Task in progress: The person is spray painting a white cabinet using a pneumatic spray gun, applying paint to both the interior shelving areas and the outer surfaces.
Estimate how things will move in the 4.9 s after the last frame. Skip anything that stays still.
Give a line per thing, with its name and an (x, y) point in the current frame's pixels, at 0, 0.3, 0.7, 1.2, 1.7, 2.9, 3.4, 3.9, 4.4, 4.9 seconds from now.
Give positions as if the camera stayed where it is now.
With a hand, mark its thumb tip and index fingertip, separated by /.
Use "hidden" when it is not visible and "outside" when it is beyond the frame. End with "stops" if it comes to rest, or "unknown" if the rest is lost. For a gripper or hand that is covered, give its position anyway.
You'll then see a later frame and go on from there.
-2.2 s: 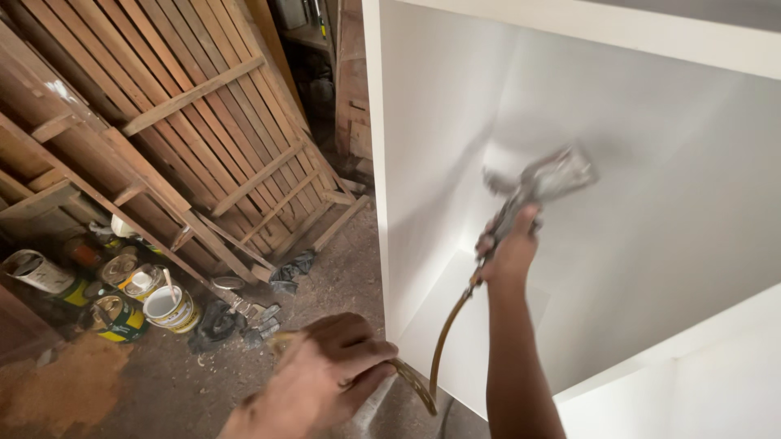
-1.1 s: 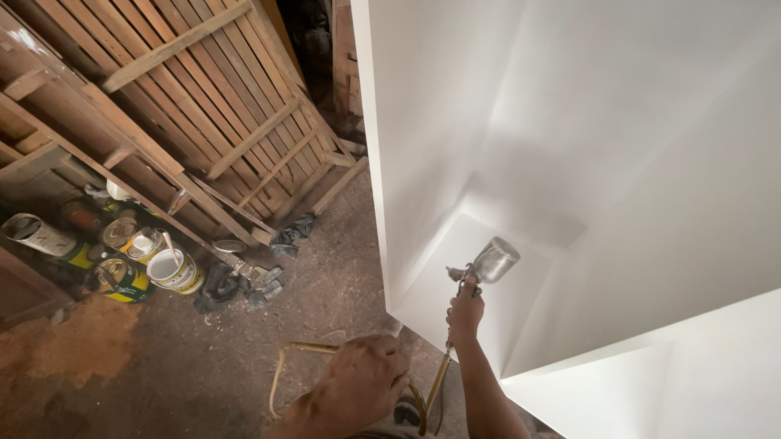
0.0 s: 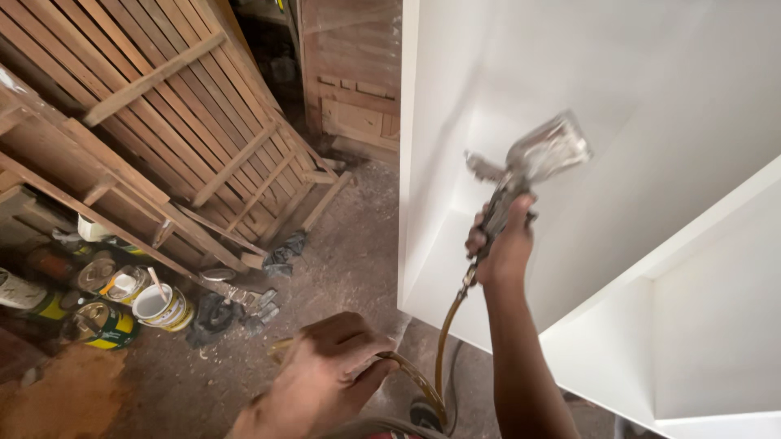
metal spray gun with paint cup: (519, 174) (484, 256) (483, 246) (595, 61) (471, 253) (530, 171) (465, 278) (471, 245) (593, 83) (567, 57)
yellow air hose: (420, 379) (424, 383) (413, 378) (407, 380) (413, 401) (408, 408) (432, 415) (440, 428) (464, 417) (453, 407)
left hand: (389, 363)/(387, 357) (410, 369)/(403, 357) (396, 363)/(388, 356) (365, 374)/(365, 353) (392, 383)/(380, 376) (382, 382)/(382, 379) (414, 394)/(401, 387) (417, 401)/(408, 392) (420, 403)/(419, 390) (414, 399)/(412, 388)
right hand: (535, 197)/(490, 211) (484, 267)/(466, 282) (484, 252)/(467, 269) (619, 105)/(536, 112) (472, 265)/(451, 283) (550, 203)/(495, 215) (464, 292)/(450, 310) (467, 283)/(470, 292) (565, 184)/(565, 178) (546, 171)/(559, 161)

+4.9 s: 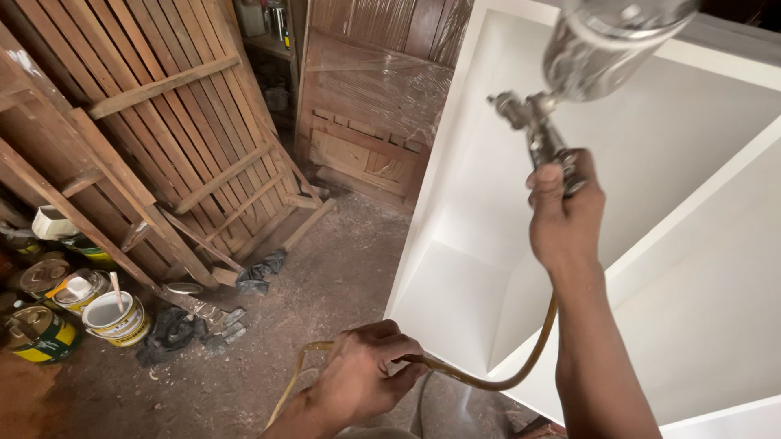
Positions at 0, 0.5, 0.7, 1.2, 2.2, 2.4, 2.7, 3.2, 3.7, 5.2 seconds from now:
metal spray gun with paint cup: (556, 98) (471, 217) (449, 255) (411, 309) (625, 68) (674, 208) (614, 341) (554, 433) outside (477, 290)
yellow air hose: (454, 374) (452, 403) (447, 410) (448, 402) (419, 345) (420, 382) (405, 431) outside outside (500, 387)
left hand: (421, 368)/(419, 359) (432, 387)/(423, 378) (431, 392)/(420, 385) (431, 382)/(421, 376) (376, 337)/(377, 322) (392, 367)/(389, 357) (393, 424)/(389, 414) outside outside (474, 375)/(463, 373)
right hand: (543, 167)/(545, 173) (463, 261)/(477, 265) (446, 290)/(459, 294) (422, 335)/(429, 342) (586, 137)/(580, 148) (620, 258)/(612, 254) (573, 378)/(571, 371) outside outside (484, 311)/(480, 333)

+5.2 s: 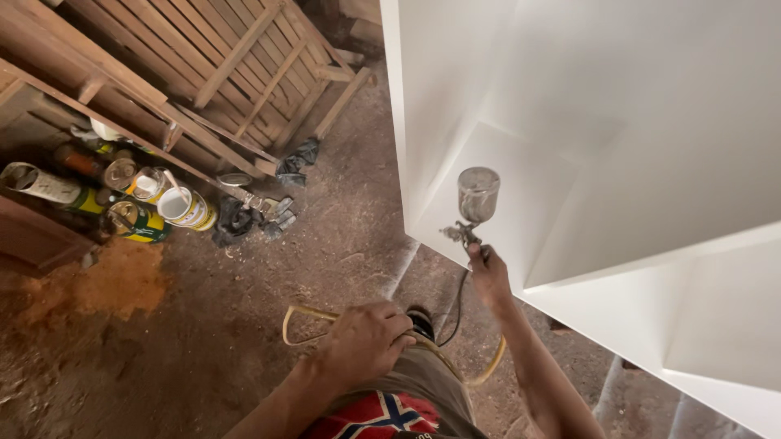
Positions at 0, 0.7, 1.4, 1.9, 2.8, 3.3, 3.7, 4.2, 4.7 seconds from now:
metal spray gun with paint cup: (471, 221) (538, 126) (463, 224) (511, 143) (485, 211) (514, 125) (527, 73) (488, 180) (532, 48)
yellow air hose: (439, 356) (460, 283) (470, 323) (447, 280) (468, 308) (446, 274) (432, 251) (443, 290) (419, 248)
left hand: (408, 344)/(402, 337) (438, 295)/(422, 292) (442, 298)/(430, 291) (423, 278)/(411, 275) (445, 295)/(431, 292) (422, 272)/(411, 265) (410, 253)/(401, 249) (422, 277)/(411, 270) (395, 253)/(387, 246)
right hand: (473, 246)/(471, 268) (518, 140)/(520, 160) (473, 250)/(475, 265) (503, 166)/(506, 183) (499, 246)/(489, 264) (506, 156)/(505, 173) (510, 98)/(511, 122) (505, 212)/(491, 224) (513, 74)/(508, 102)

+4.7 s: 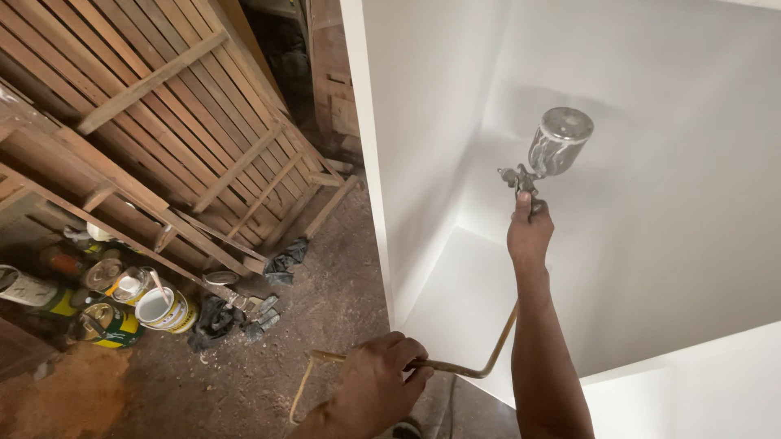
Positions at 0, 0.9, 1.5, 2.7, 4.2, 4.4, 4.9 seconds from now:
metal spray gun with paint cup: (538, 171) (550, 163) (544, 199) (573, 186) (622, 89) (621, 90) (585, 195)
yellow air hose: (451, 367) (465, 381) (460, 385) (472, 377) (478, 370) (470, 360) (417, 385)
left hand: (427, 372)/(418, 364) (436, 379)/(429, 366) (433, 368)/(429, 357) (441, 366)/(431, 352) (439, 363)/(428, 347) (430, 360)/(423, 342) (399, 378)/(392, 360)
right hand: (524, 192)/(517, 212) (544, 196)/(532, 212) (560, 245)/(526, 252) (631, 250)/(562, 215) (681, 108)/(585, 119) (701, 64)/(612, 80) (566, 228)/(544, 225)

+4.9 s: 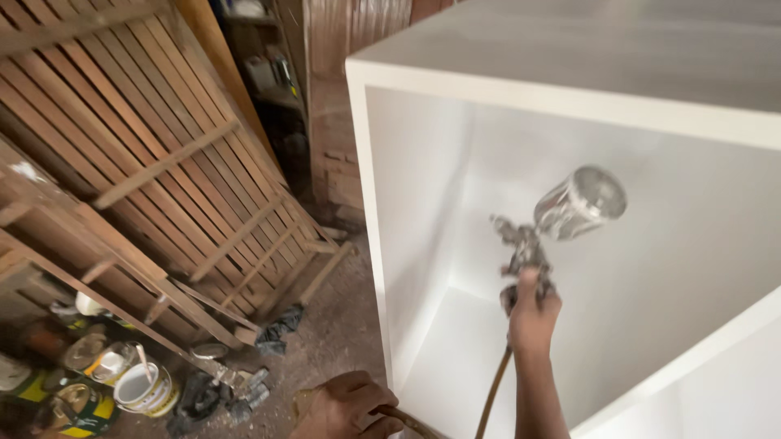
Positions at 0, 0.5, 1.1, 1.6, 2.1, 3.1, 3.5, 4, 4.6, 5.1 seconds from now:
metal spray gun with paint cup: (541, 237) outside outside outside (562, 438) (395, 418) (385, 411) (389, 409) (392, 426) outside
yellow air hose: (415, 424) outside outside outside (339, 425) (300, 344) (300, 338) (302, 339) (307, 347) (320, 380)
left hand: (397, 419)/(389, 402) outside outside outside/(267, 430) (325, 395)/(330, 381) (307, 321)/(317, 314) (306, 313)/(315, 307) (308, 312)/(315, 306) (312, 317)/(320, 312) (322, 344)/(329, 339)
right hand: (530, 265)/(513, 266) outside outside outside outside (354, 413)/(372, 416) (344, 407)/(363, 413) (345, 403)/(368, 416) (348, 415)/(371, 433) outside

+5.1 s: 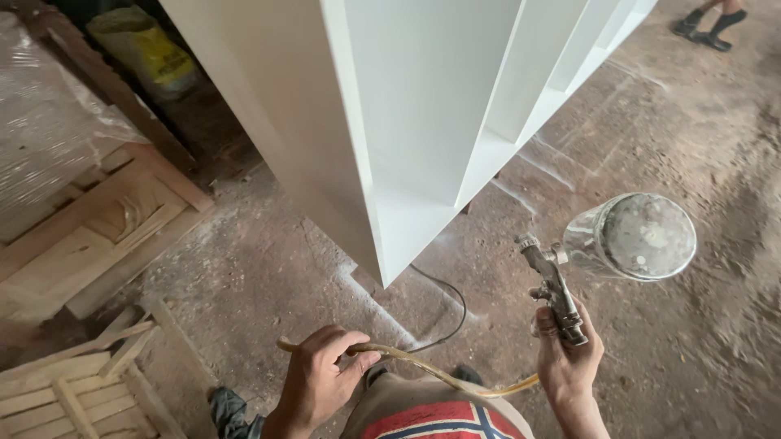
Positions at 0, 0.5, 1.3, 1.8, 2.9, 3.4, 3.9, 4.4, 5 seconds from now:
metal spray gun with paint cup: (566, 259) (604, 225) (593, 219) (469, 231) (373, 320) (450, 264) (533, 82) (512, 101) (450, 215)
yellow air hose: (421, 363) (495, 341) (511, 340) (480, 368) (382, 438) (362, 436) (329, 342) (359, 340) (389, 346)
left hand: (373, 353)/(366, 344) (456, 343)/(442, 333) (489, 347)/(470, 344) (468, 320)/(453, 291) (389, 392)/(394, 364) (357, 423)/(352, 398) (275, 351)/(274, 328) (317, 350)/(314, 342) (364, 347)/(355, 346)
right hand: (541, 307)/(548, 288) (589, 270)/(586, 257) (584, 257)/(570, 248) (480, 289)/(479, 258) (402, 385)/(394, 341) (444, 328)/(444, 303) (501, 166)/(532, 100) (489, 176)/(512, 167) (444, 253)/(461, 251)

